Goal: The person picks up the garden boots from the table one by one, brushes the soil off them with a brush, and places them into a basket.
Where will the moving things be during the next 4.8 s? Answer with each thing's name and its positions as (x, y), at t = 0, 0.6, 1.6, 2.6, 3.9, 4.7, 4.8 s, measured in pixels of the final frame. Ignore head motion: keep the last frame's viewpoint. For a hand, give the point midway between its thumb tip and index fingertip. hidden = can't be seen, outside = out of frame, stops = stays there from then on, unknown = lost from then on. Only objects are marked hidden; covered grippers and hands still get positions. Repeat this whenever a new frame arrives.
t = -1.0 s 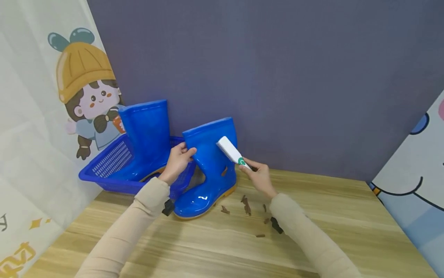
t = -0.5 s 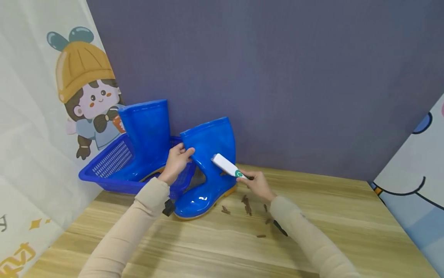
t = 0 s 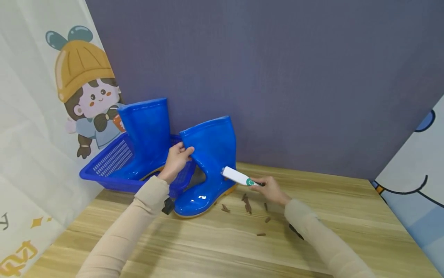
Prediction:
blue rubber boot: (212, 164) (213, 164) (213, 164) (214, 164) (217, 166) (223, 166) (226, 166)
white and green brush: (243, 179) (255, 181) (261, 179) (257, 184) (278, 181) (283, 204) (284, 205)
left hand: (193, 145) (193, 145) (194, 145) (194, 145) (204, 145) (216, 139) (219, 137)
right hand: (251, 185) (263, 186) (268, 183) (264, 189) (286, 188) (293, 211) (294, 212)

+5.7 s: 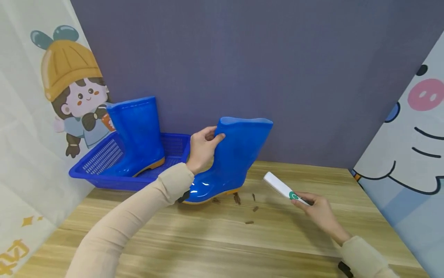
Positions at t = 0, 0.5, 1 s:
blue rubber boot: (231, 161) (247, 159) (237, 142)
left hand: (225, 131) (240, 127) (231, 105)

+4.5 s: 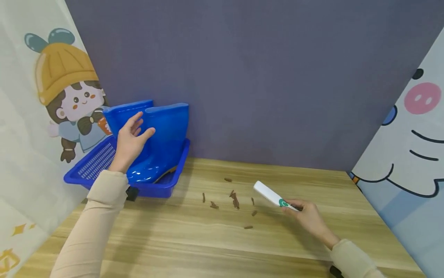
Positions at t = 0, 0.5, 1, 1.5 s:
white and green brush: (277, 199) (284, 200) (287, 214) (289, 216)
left hand: (147, 120) (201, 180) (214, 205) (216, 212)
right hand: (285, 207) (291, 208) (294, 222) (293, 225)

